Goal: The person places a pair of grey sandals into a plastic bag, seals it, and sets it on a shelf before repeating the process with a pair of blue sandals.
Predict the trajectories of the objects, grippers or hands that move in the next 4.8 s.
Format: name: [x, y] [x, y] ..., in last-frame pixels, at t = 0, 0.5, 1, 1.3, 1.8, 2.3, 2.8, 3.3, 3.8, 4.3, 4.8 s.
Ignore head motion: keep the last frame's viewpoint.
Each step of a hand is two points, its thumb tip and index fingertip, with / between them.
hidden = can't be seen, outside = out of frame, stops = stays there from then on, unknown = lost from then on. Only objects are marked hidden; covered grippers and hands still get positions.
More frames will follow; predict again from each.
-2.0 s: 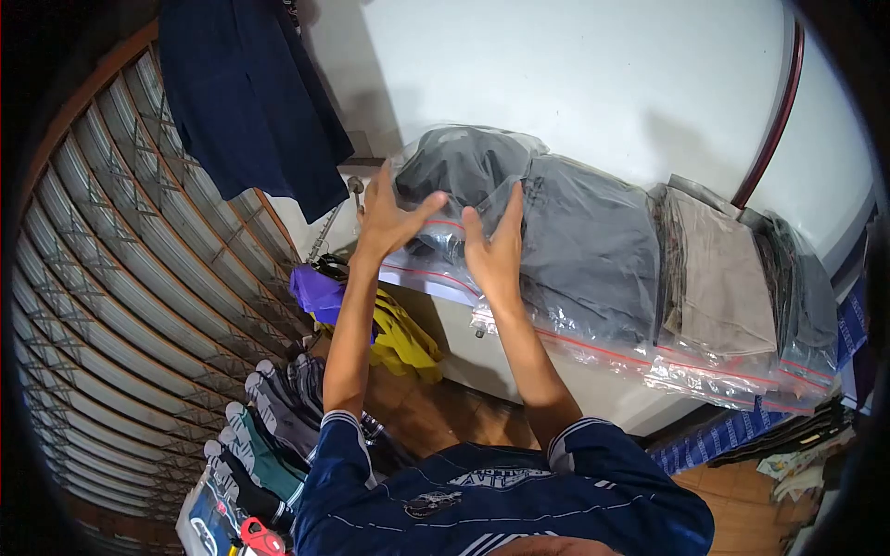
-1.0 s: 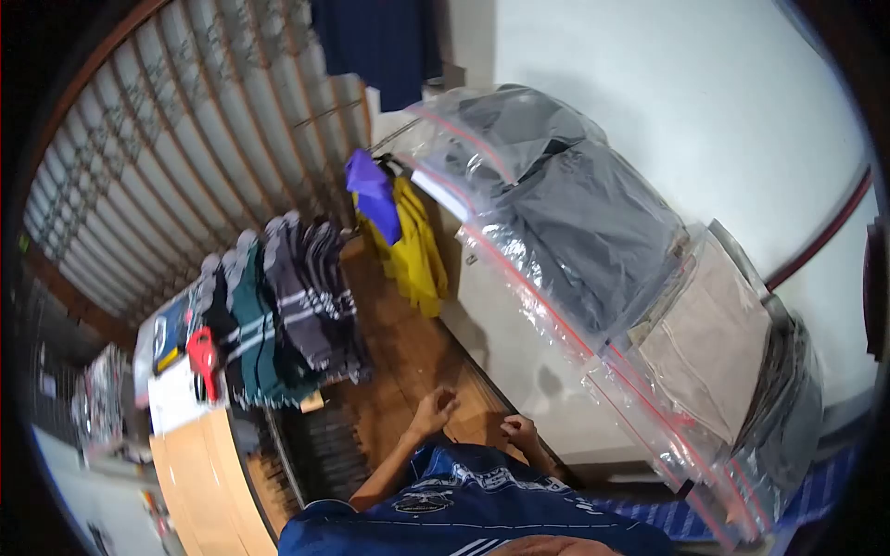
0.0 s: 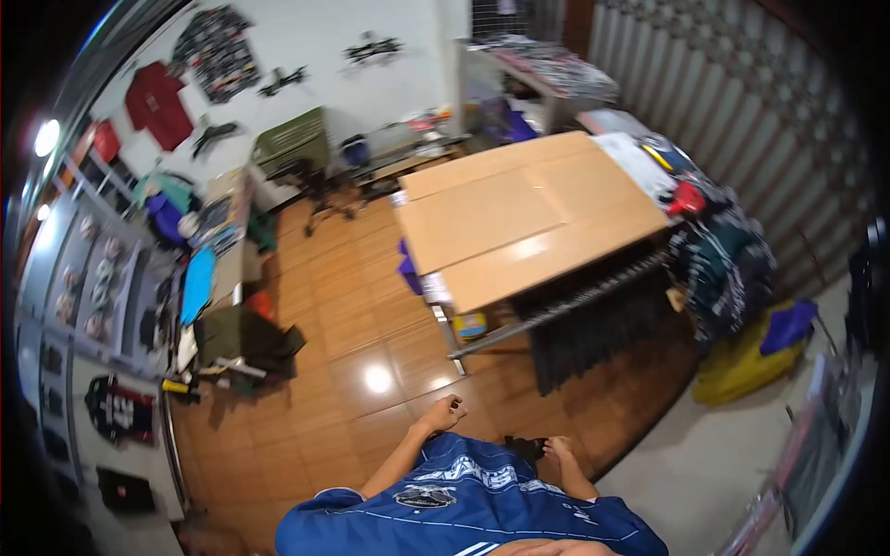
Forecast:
left hand: [465, 413]/[458, 402] [335, 378]/[330, 374] [315, 373]/[321, 378] [307, 358]/[313, 361] [284, 250]/[285, 255] [309, 213]/[310, 217] [322, 188]/[324, 191] [359, 146]/[360, 147] [356, 148]/[357, 149] [355, 154]/[356, 155] [358, 131]/[358, 132]
right hand: [549, 437]/[545, 437] [428, 387]/[426, 385] [384, 306]/[382, 309] [376, 272]/[375, 277] [381, 251]/[378, 255] [384, 233]/[386, 238] [392, 154]/[394, 157] [394, 179]/[399, 181] [384, 129]/[387, 133] [383, 131]/[386, 136] [384, 135]/[387, 140]

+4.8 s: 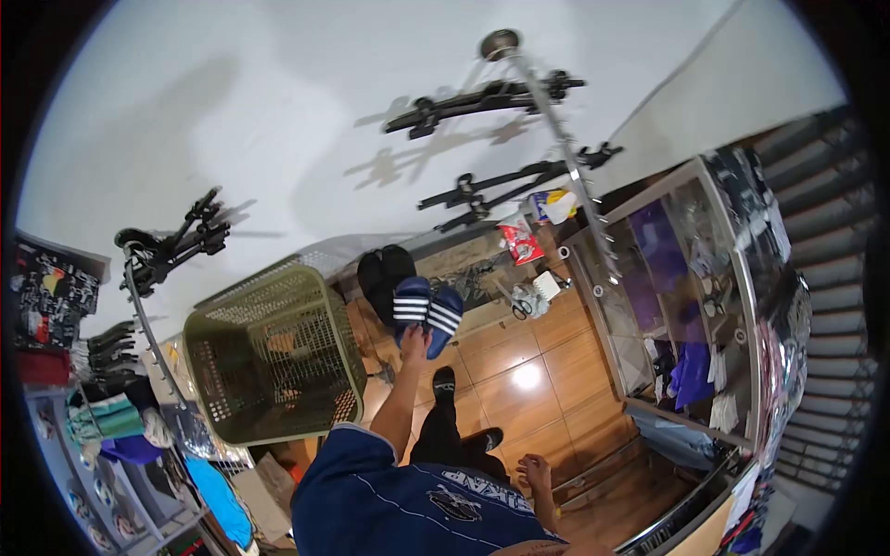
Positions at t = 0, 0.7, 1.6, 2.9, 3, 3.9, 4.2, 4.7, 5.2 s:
pair of blue sandals with white stripes: [427, 316] [617, 454] [701, 530] [698, 549] stops
clear plastic zip bag: hidden hidden [766, 425] [766, 425] [766, 425] [768, 422] [768, 420] [773, 433] [733, 535]
left hand: [419, 326]/[418, 322] [634, 458]/[630, 454] [712, 548]/[712, 542] [717, 554]/[723, 549] [728, 538]/[732, 533] [752, 449]/[755, 447] [755, 446]/[755, 443] [765, 465]/[763, 463] [718, 555]/[714, 555]
right hand: [524, 457]/[525, 455] [640, 521]/[654, 506] outside outside stops

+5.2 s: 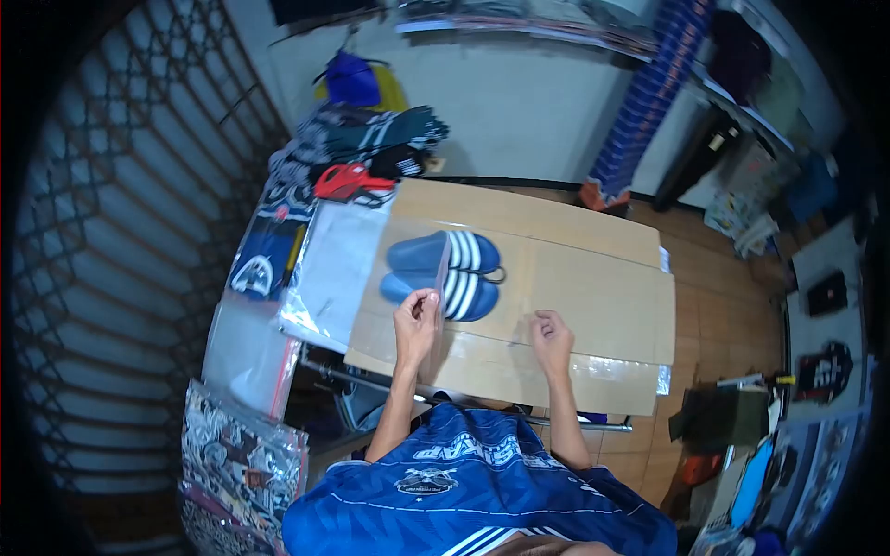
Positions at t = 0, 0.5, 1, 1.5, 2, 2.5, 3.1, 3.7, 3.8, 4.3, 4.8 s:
pair of blue sandals with white stripes: [445, 275] [445, 275] [445, 275] [445, 275] [445, 275] [445, 275] [445, 275] [445, 275] [445, 275] [445, 273] [463, 277]
clear plastic zip bag: [378, 285] [560, 311] [635, 315] [711, 319] [691, 329] [686, 324] [653, 324] [630, 319] stops
left hand: [433, 294]/[438, 296] [609, 352]/[616, 335] [645, 364]/[660, 352] [677, 294]/[681, 283] [686, 274]/[680, 267] [683, 269]/[678, 263] [615, 257]/[617, 254] [563, 252]/[572, 239] [550, 251]/[558, 233] [418, 248]/[417, 227] [437, 267]/[428, 242]
right hand: [536, 320]/[539, 315] [627, 336]/[648, 310] [689, 356]/[691, 346] [704, 377]/[706, 375] [685, 363]/[689, 363] [680, 370]/[685, 372] [599, 365]/[602, 368] [563, 361]/[568, 365] [563, 358]/[568, 361] [570, 320]/[582, 313] [578, 299]/[584, 300]

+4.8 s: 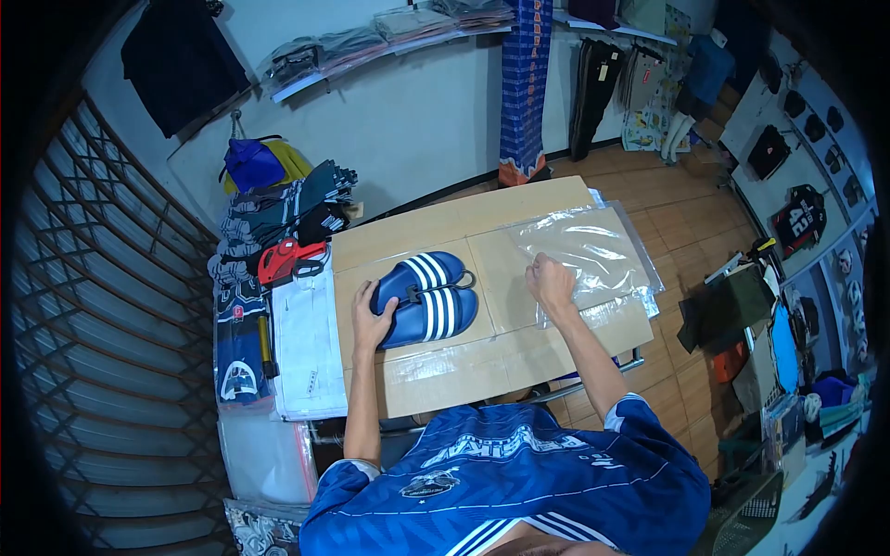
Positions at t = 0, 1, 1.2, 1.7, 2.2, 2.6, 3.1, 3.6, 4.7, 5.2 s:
pair of blue sandals with white stripes: [423, 299] [504, 281] [504, 281] [524, 275] [566, 259] [598, 249] [604, 247] [593, 250] [698, 178] [583, 258]
clear plastic zip bag: [581, 264] [586, 262] [581, 262] [575, 263] [575, 254] [589, 255] [597, 253] [580, 259] [685, 188] [586, 278]
left hand: [394, 300]/[377, 282] [464, 334]/[438, 280] [465, 333]/[447, 287] [490, 323]/[472, 281] [535, 308]/[516, 268] [569, 289]/[554, 251] [563, 283]/[549, 257] [533, 282]/[525, 275] [536, 264]/[524, 258] [518, 305]/[510, 303]
right hand: [532, 269]/[539, 268] [539, 267]/[545, 267] [539, 269]/[544, 269] [536, 269]/[539, 268] [554, 284]/[558, 285] [633, 328]/[632, 331] [661, 264]/[661, 266] [639, 232]/[634, 237] [744, 155]/[737, 157] [594, 202]/[592, 210]

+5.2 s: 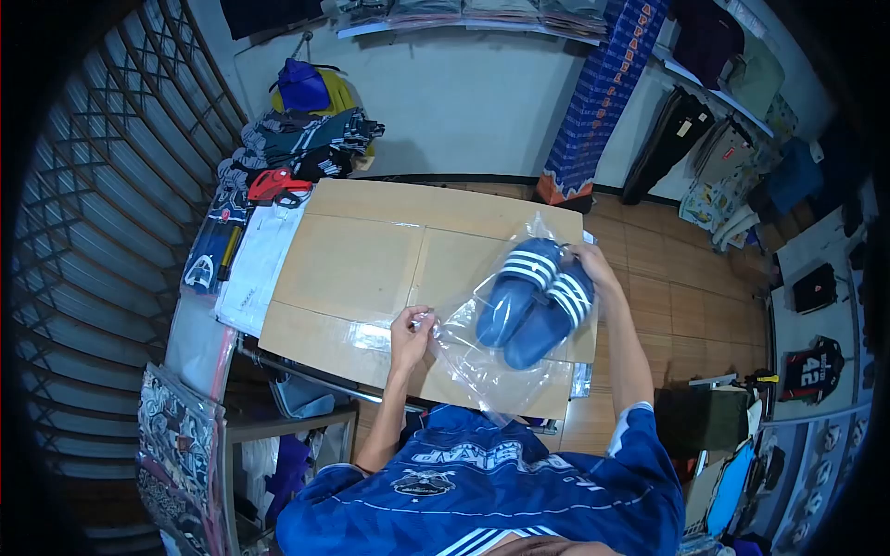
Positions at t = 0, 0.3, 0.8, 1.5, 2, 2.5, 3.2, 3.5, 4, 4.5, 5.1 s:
pair of blue sandals with white stripes: [534, 300] [520, 296] [522, 296] [516, 306] [509, 316] stops
clear plastic zip bag: [517, 322] [507, 317] [516, 314] [504, 326] [495, 336] stops
left hand: [430, 315]/[427, 309] [423, 323]/[421, 318] [423, 324]/[422, 319] [417, 343]/[415, 334] [404, 353]/[403, 343] [405, 354]/[400, 347] [411, 358]/[404, 348] [412, 359]/[406, 348] [418, 365]/[413, 349] [422, 368]/[420, 356] [429, 375]/[428, 363]
right hand: [571, 247]/[565, 255] [556, 232]/[559, 229] [558, 371]/[559, 380] [523, 418]/[517, 420] [521, 426]/[512, 429] [517, 426]/[507, 429] [510, 424]/[503, 424] [510, 423]/[504, 423] [507, 420]/[503, 419] [502, 417]/[494, 417] [493, 411]/[484, 413]

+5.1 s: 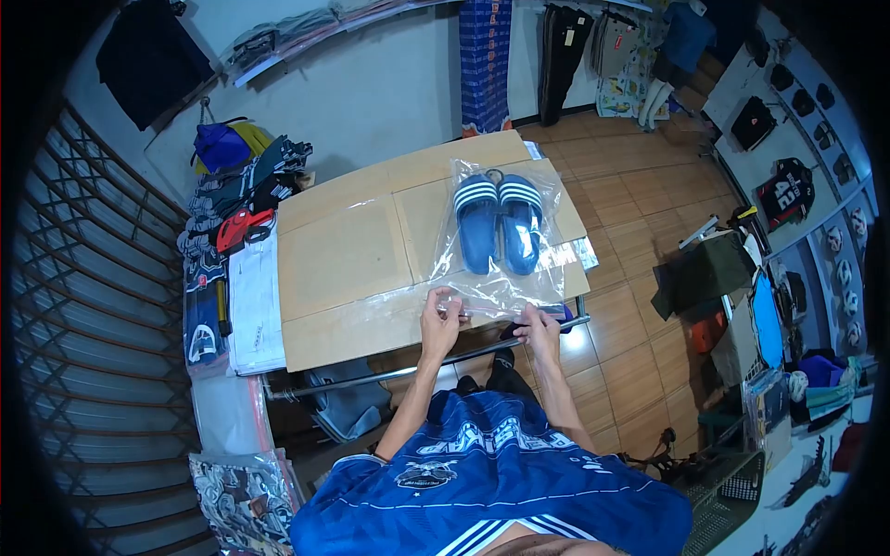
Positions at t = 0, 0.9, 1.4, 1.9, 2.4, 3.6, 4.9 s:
pair of blue sandals with white stripes: [498, 222] [498, 222] [498, 222] [498, 222] [505, 223] [715, 221] [549, 51]
clear plastic zip bag: [498, 242] [499, 245] [500, 245] [500, 247] [504, 242] [704, 239] [552, 65]
left hand: [458, 301]/[452, 292] [471, 302]/[464, 293] [471, 305]/[459, 293] [429, 304]/[421, 296] [463, 258]/[440, 243] [689, 244]/[675, 229] [559, 80]/[544, 76]
right hand: [528, 305]/[521, 314] [515, 306]/[512, 314] [515, 308]/[512, 314] [565, 313]/[559, 319] [540, 255]/[554, 249] [720, 266]/[716, 261] [577, 69]/[567, 66]

